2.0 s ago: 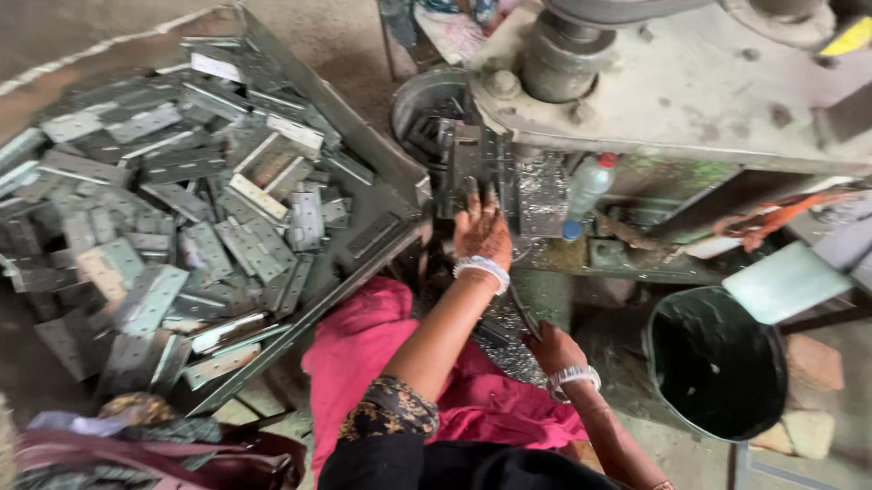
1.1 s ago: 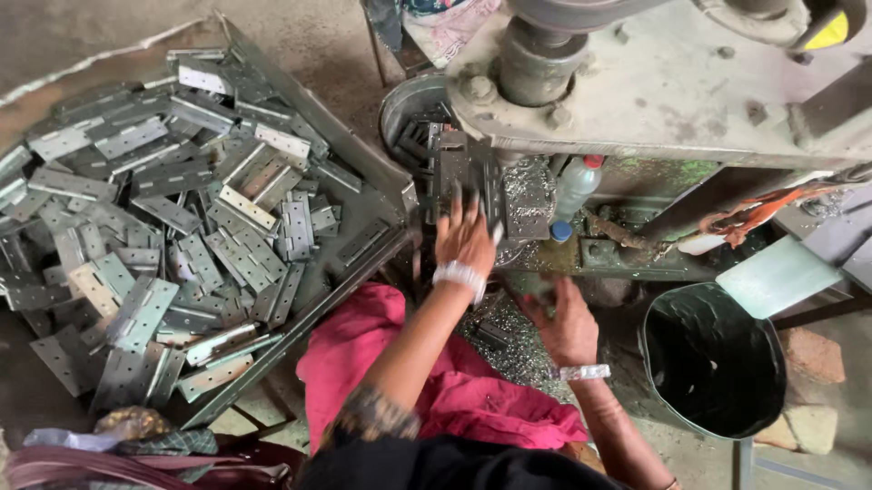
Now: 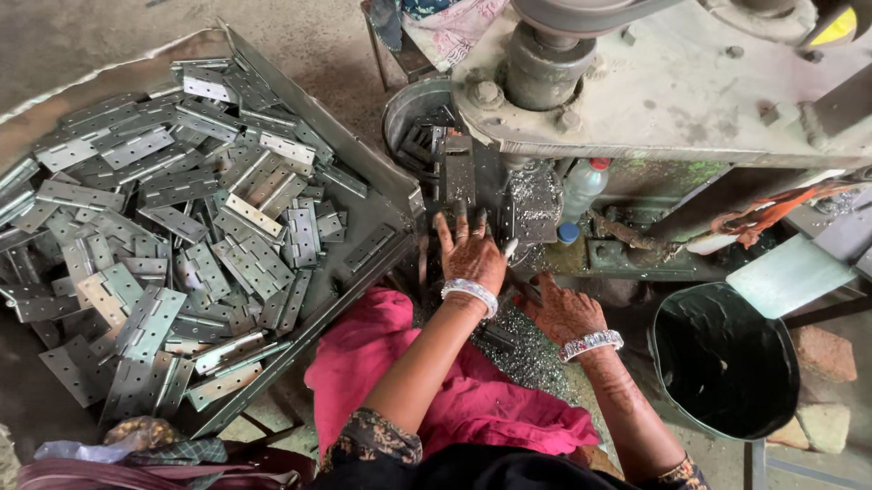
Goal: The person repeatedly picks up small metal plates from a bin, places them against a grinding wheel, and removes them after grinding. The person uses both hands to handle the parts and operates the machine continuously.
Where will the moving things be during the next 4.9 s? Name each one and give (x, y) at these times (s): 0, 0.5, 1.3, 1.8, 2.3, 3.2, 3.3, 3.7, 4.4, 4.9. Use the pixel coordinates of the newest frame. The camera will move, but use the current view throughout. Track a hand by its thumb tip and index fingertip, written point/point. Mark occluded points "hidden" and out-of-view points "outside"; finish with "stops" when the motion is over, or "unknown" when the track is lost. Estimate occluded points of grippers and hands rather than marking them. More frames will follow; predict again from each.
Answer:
metal machine lever: (526, 291) (528, 327) (524, 321) (529, 311) (523, 303) (508, 291) (512, 290) (541, 299) (525, 309) (526, 327)
steel hinge: (488, 215) (489, 184) (486, 179) (487, 174) (487, 174) (487, 174) (487, 174) (487, 174) (487, 174) hidden
steel hinge: hidden hidden hidden hidden hidden (347, 239) (345, 229) (514, 273) (486, 217) (488, 195)
left hand: (516, 241)/(486, 231) (499, 234)/(484, 220) (491, 230)/(486, 216) (489, 221)/(484, 203) (409, 244)/(400, 230) (352, 247)/(350, 227) (357, 245)/(348, 232) (529, 285)/(518, 274) (494, 237)/(481, 217) (497, 237)/(489, 220)
right hand: (516, 302)/(543, 280) (523, 333)/(541, 330) (520, 330)/(539, 334) (521, 328)/(543, 328) (533, 317)/(551, 298) (503, 299)/(519, 284) (503, 297)/(518, 280) (533, 305)/(545, 268) (524, 325)/(540, 303) (523, 341)/(541, 337)

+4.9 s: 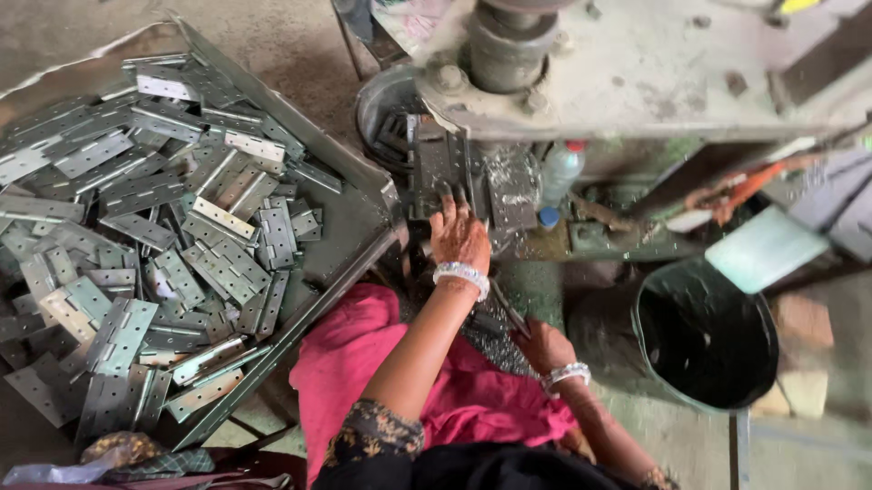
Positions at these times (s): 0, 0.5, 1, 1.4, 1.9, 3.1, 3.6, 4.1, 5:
metal machine lever: (512, 314) (512, 310) (511, 301) (514, 298) (513, 309) (512, 283) (508, 284) (511, 307) (513, 309)
steel hinge: (466, 184) (460, 172) (461, 163) (461, 158) (463, 153) (475, 209) (467, 192) (466, 171) (464, 171)
left hand: (478, 226)/(469, 210) (474, 218)/(469, 203) (469, 214)/(461, 192) (469, 203)/(463, 183) (469, 195)/(463, 174) (497, 232)/(467, 216) (483, 218)/(464, 198) (482, 219)/(462, 194) (477, 214)/(469, 195)
right hand: (509, 329)/(527, 324) (511, 326)/(529, 321) (510, 318)/(527, 310) (509, 311)/(529, 296) (506, 325)/(524, 314) (507, 291)/(527, 261) (504, 298)/(524, 269) (509, 326)/(527, 322) (511, 319)/(526, 312)

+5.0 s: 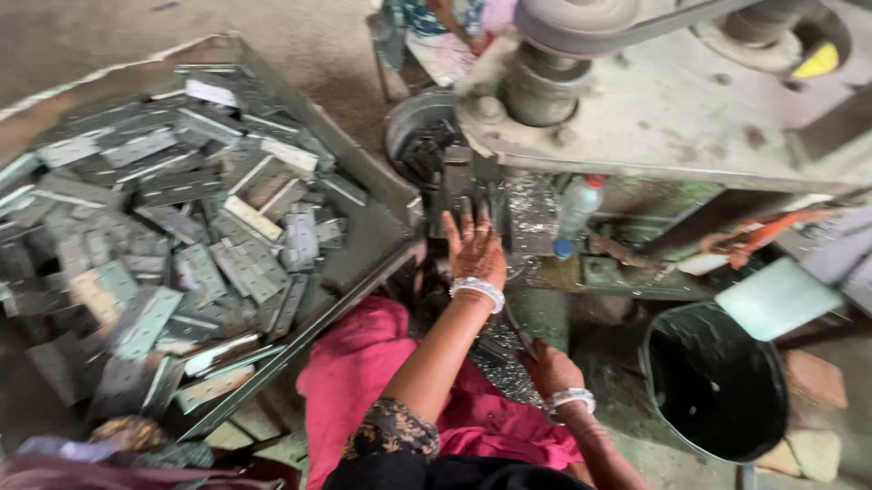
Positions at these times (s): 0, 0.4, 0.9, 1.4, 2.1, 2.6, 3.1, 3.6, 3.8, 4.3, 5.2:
metal machine lever: (520, 335) (519, 333) (529, 326) (528, 324) (518, 300) (520, 301) (516, 298) (522, 317) (524, 335) (523, 318) (524, 308)
steel hinge: hidden hidden hidden hidden (391, 262) (491, 235) (485, 225) (488, 203) (487, 201) (487, 186) (484, 217)
left hand: (494, 238)/(487, 219) (490, 229)/(485, 205) (491, 219)/(488, 194) (458, 256)/(458, 244) (395, 259)/(400, 243) (499, 258)/(485, 227) (498, 258)/(479, 236) (490, 246)/(483, 228) (493, 247)/(486, 222) (489, 239)/(486, 220) (484, 258)/(481, 238)
right hand: (518, 345)/(534, 339) (519, 348)/(535, 346) (524, 343)/(543, 337) (542, 340)/(550, 319) (525, 306)/(541, 300) (520, 315)/(536, 291) (517, 318)/(535, 296) (521, 340)/(541, 342) (519, 344)/(538, 342) (522, 338)/(540, 337) (529, 311)/(545, 293)

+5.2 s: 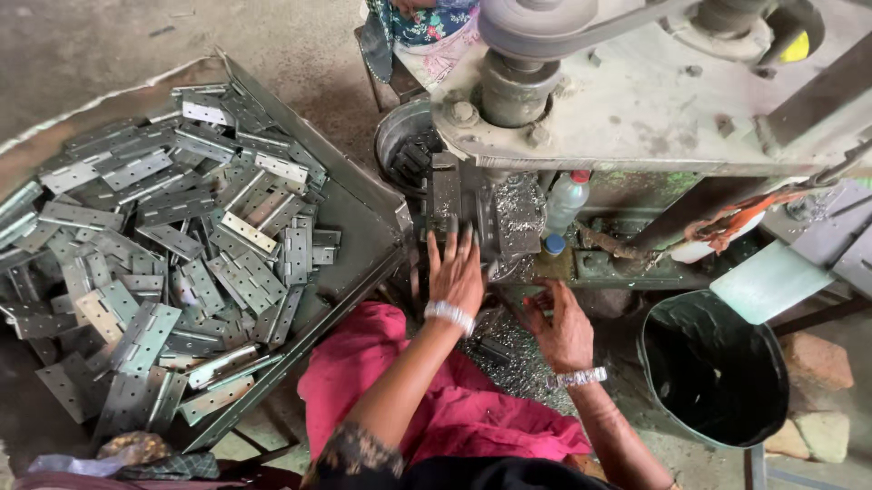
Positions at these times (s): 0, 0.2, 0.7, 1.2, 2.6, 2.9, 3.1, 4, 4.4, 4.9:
metal machine lever: (519, 305) (518, 298) (516, 304) (521, 332) (526, 312) (527, 328) (525, 313) (514, 303) (520, 307) (524, 318)
steel hinge: (474, 218) (475, 252) (480, 243) (476, 217) (475, 186) (474, 183) (474, 183) (474, 183) hidden hidden
steel hinge: hidden hidden hidden hidden hidden hidden hidden (472, 224) (478, 208) (479, 201)
left hand: (477, 258)/(473, 239) (482, 255)/(485, 239) (494, 263)/(477, 242) (489, 244)/(479, 228) (481, 224)/(474, 203) (474, 240)/(471, 213) (378, 247)/(369, 240) (474, 239)/(463, 218) (490, 249)/(479, 236) (490, 239)/(479, 218)
right hand: (524, 308)/(539, 290) (521, 303)/(530, 289) (510, 313)/(533, 289) (517, 340)/(535, 340) (530, 335)/(546, 324) (531, 342)/(543, 331) (549, 320)/(557, 297) (529, 305)/(540, 291) (513, 318)/(535, 296) (522, 340)/(540, 338)

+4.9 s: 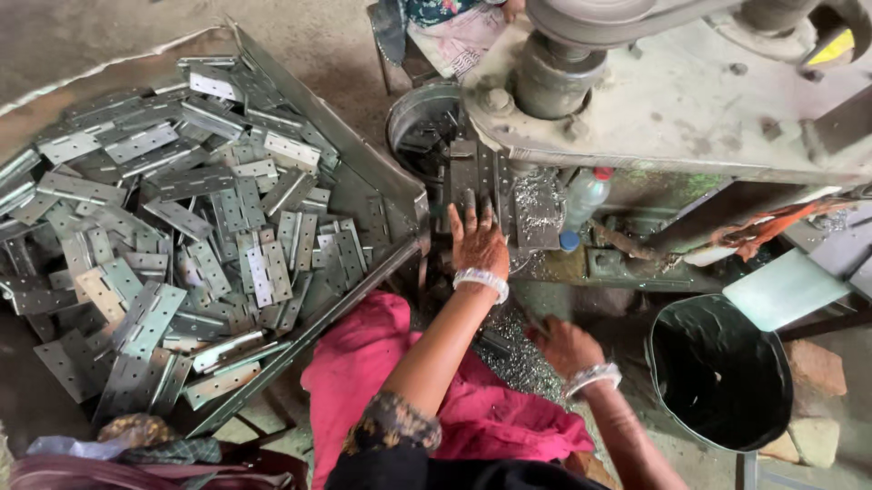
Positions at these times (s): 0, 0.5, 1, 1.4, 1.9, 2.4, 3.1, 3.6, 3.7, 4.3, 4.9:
steel hinge: (493, 193) (491, 185) (491, 174) (499, 252) (495, 235) (496, 212) (492, 197) (493, 187) (493, 185) (494, 170) (493, 174)
left hand: (503, 233)/(491, 211) (496, 221)/(490, 199) (494, 206)/(489, 187) (489, 263)/(495, 249) (511, 257)/(493, 221) (505, 245)/(492, 224) (498, 231)/(493, 214) (498, 227)/(494, 206) (497, 230)/(493, 210) (504, 213)/(499, 194) (351, 264)/(325, 253)
right hand: (527, 336)/(545, 334) (525, 341)/(543, 339) (523, 345)/(540, 344) (535, 300)/(548, 289) (522, 319)/(544, 301) (529, 332)/(548, 335) (521, 341)/(538, 335) (528, 335)/(549, 335) (532, 334)/(550, 336) (525, 346)/(543, 346) (551, 305)/(561, 289)

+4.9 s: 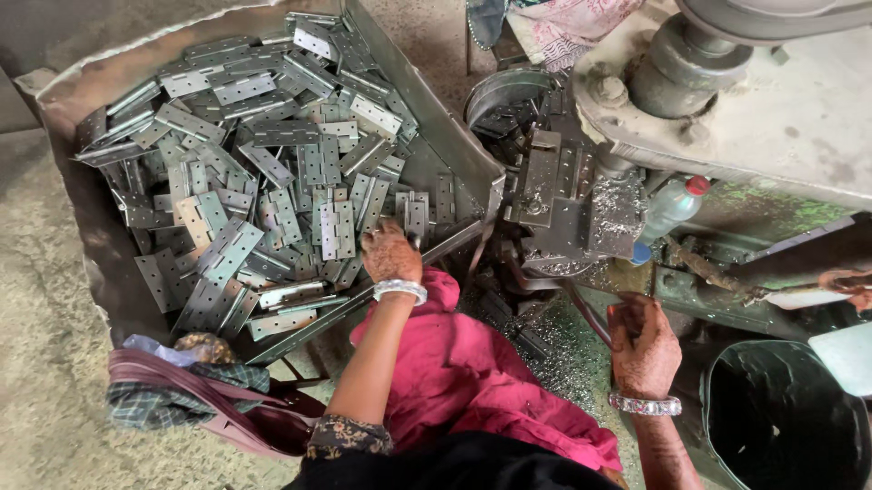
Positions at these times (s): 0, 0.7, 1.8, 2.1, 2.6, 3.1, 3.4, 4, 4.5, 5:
metal machine lever: (589, 313) (581, 306) (576, 337) (574, 333) (577, 337) (613, 303) (601, 308) (585, 300) stops
steel hinge: (386, 231) (562, 219) (567, 193) (568, 179) (575, 169) (583, 158) hidden hidden hidden hidden
left hand: (410, 236)/(388, 221) (572, 248)/(556, 225) (567, 231)/(565, 209) (568, 219)/(565, 198) (571, 208)/(570, 189) (600, 234)/(604, 212) (586, 249)/(578, 238) (539, 181)/(539, 150) (520, 141)/(511, 142) (519, 147)/(513, 144)
right hand: (610, 315)/(623, 300) (579, 320)/(602, 301) (569, 349)/(586, 350) (571, 346)/(589, 348) (574, 352)/(588, 350) (626, 283)/(630, 278) (605, 312)/(619, 294) (604, 305)/(618, 298) (610, 315)/(628, 299) (613, 315)/(630, 298)

